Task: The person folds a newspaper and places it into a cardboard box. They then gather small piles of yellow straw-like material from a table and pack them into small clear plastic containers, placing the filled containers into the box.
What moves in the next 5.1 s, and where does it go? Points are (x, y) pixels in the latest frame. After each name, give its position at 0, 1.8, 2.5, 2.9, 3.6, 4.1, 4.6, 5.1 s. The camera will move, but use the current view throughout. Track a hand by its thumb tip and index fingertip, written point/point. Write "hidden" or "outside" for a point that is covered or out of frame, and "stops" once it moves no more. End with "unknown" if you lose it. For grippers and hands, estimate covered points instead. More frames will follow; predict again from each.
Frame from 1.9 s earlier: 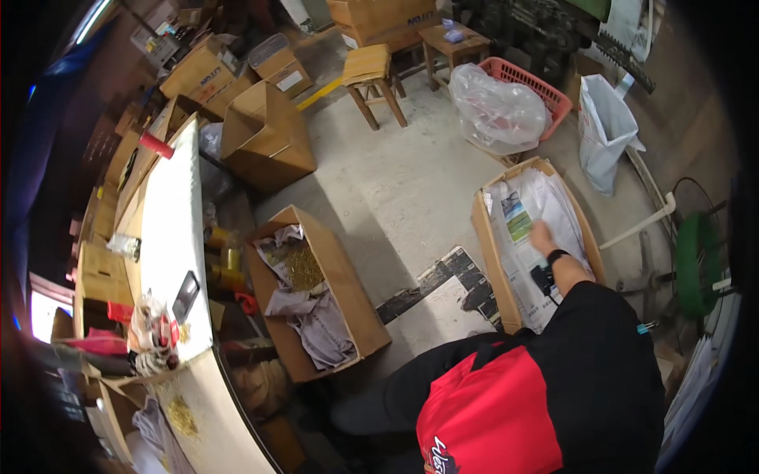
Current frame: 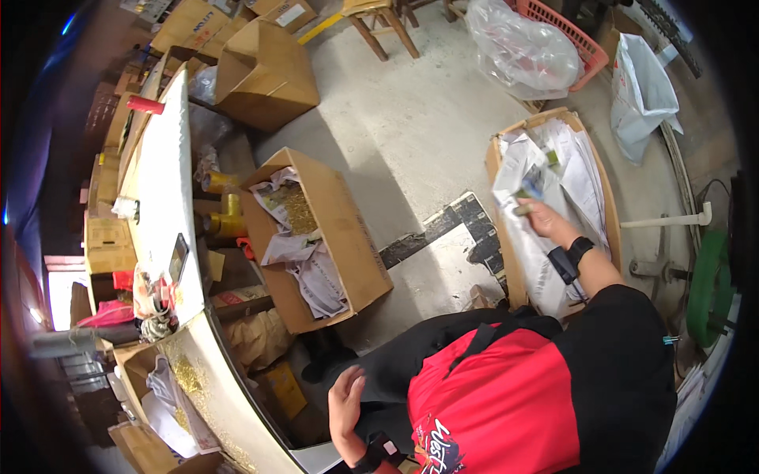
newspaper sheet with landscape photos: (536, 231) (364, 379) (367, 386) (389, 380) (383, 370) (348, 388) (341, 393) (310, 371)
left hand: (362, 377)/(359, 367) (380, 419)/(374, 414) (374, 473)/(367, 472) (387, 461)/(380, 460) (408, 414)/(394, 398) (371, 410)/(361, 402) (352, 412)/(347, 403) (279, 422)/(281, 422)
right hand: (520, 216)/(511, 207) (449, 264)/(433, 272) (451, 239)/(453, 239) (462, 238)/(467, 237) (418, 226)/(413, 224) (367, 299)/(358, 294) (388, 346)/(380, 344) (357, 262)/(341, 266)

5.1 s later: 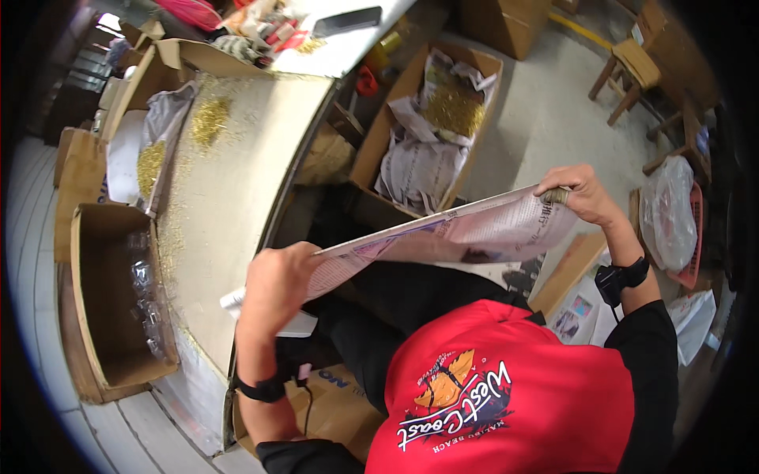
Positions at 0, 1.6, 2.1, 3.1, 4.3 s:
newspaper sheet with landscape photos: (427, 241) outside (393, 461) (395, 446) (388, 456)
left hand: (315, 260)/(314, 260) outside (499, 451)/(468, 447) (452, 428)/(417, 430) (224, 313)/(200, 308)
right hand: (550, 203)/(538, 192) (314, 407)/(312, 406) (339, 378)/(339, 375) (362, 392)/(358, 394) (226, 147)/(228, 122)

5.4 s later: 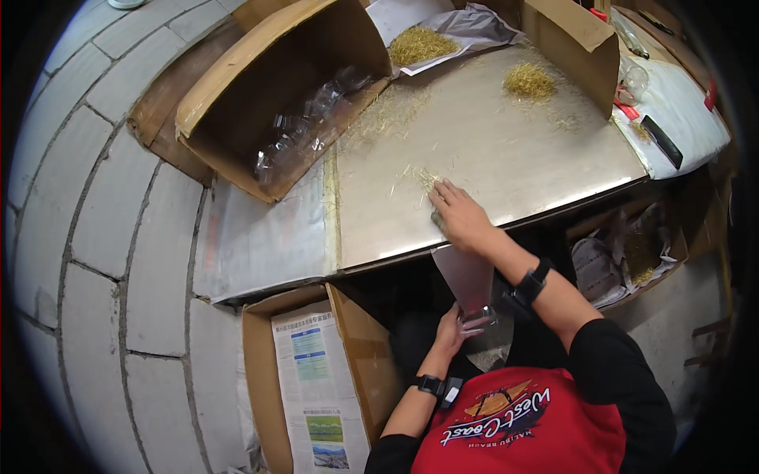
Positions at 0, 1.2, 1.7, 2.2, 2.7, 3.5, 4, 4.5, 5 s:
small clear plastic container: (477, 320) (478, 330) (475, 328) (480, 326) (483, 316) (472, 335) (466, 320) (437, 297) (426, 324)
left hand: (454, 302)/(472, 300) (460, 309)/(473, 308) (458, 313)/(468, 312) (457, 309)/(474, 311) (460, 298)/(474, 296) (458, 317)/(471, 317) (451, 297)/(464, 298) (416, 285)/(429, 284) (399, 307)/(422, 302)
right hand: (434, 220)/(432, 196) (486, 325)/(473, 318) (397, 174)/(396, 153) (462, 164)/(456, 152) (447, 252)/(436, 229) (486, 321)/(478, 300) (471, 318)/(461, 307) (452, 330)/(425, 303) (446, 325)/(428, 300)

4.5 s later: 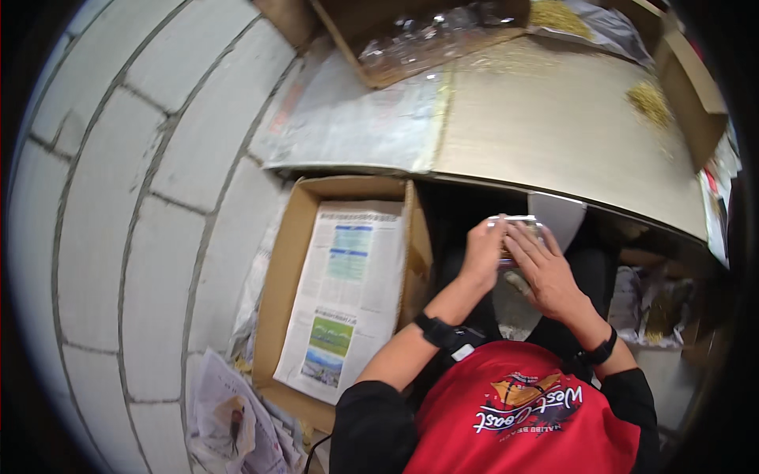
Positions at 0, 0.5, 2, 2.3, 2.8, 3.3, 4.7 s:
small clear plastic container: (515, 239) (497, 261) (407, 224) (414, 217) (396, 219) hidden hidden
small clear plastic container: hidden hidden hidden hidden hidden (466, 60) (527, 285)
left hand: (502, 218)/(513, 223) (484, 231)/(503, 237) (400, 230)/(399, 224) (410, 235)/(393, 216) (382, 235)/(374, 214) (481, 78)/(470, 71) (518, 257)/(529, 264)
right hand: (518, 278)/(509, 238) (522, 268)/(519, 234) (559, 261)/(551, 243) (565, 266)/(555, 249) (556, 133)/(552, 116) (514, 74)/(520, 60) (534, 175)/(539, 154)

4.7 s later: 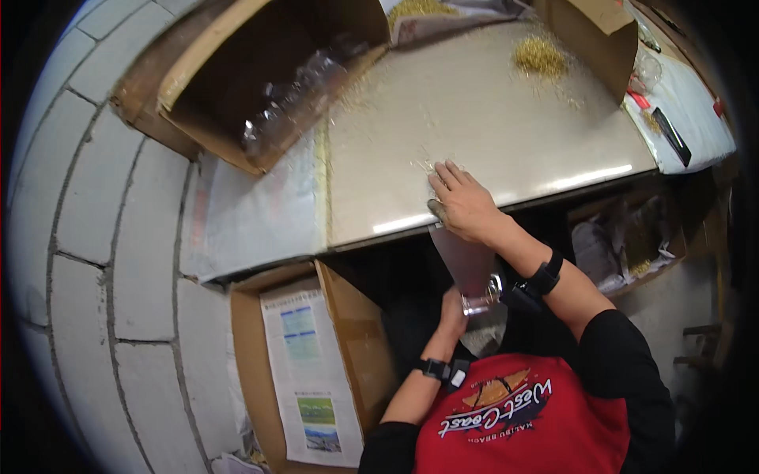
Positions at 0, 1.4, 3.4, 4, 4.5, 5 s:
small clear plastic container: (479, 300) (482, 298) (444, 313) (444, 305) (442, 310) (443, 311)
left hand: (458, 278)/(473, 278) (458, 282)/(475, 278) (421, 299)/(438, 287) (419, 297)/(433, 289) (424, 298)/(437, 288) (422, 295)/(437, 282)
right hand: (434, 202)/(433, 178) (491, 251)/(472, 231) (447, 313)/(435, 288) (465, 300)/(451, 277) (462, 303)/(449, 284) (446, 313)/(433, 285)

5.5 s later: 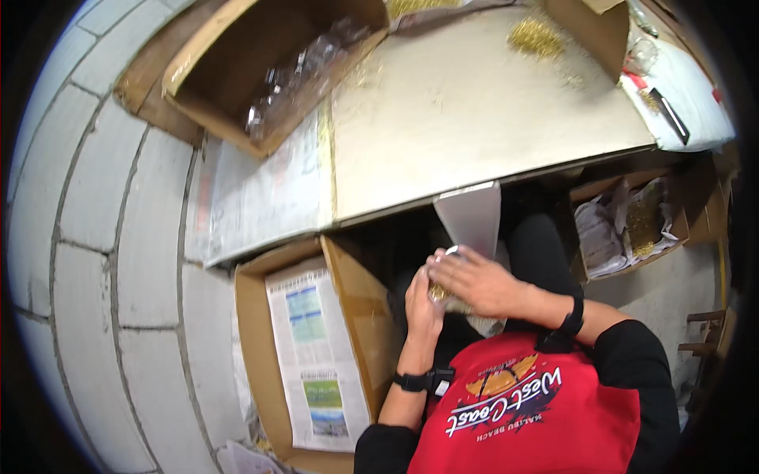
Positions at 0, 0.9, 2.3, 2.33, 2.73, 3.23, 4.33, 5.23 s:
small clear plastic container: (445, 282) (469, 291) (480, 286) (478, 288) (467, 295) (462, 270) (396, 256) (324, 283)
left hand: (421, 270)/(434, 260) (450, 266)/(463, 268) (457, 263)/(474, 265) (456, 266)/(474, 268) (451, 271)/(468, 275) (439, 257)/(455, 252) (356, 248)/(379, 240) (300, 295)/(295, 288)
right hand: (455, 302)/(434, 272) (479, 99)/(475, 84) (505, 259)/(494, 243) (512, 256)/(502, 241) (480, 268)/(474, 257) (479, 259)/(477, 256) (412, 286)/(378, 249) (404, 90)/(399, 78)

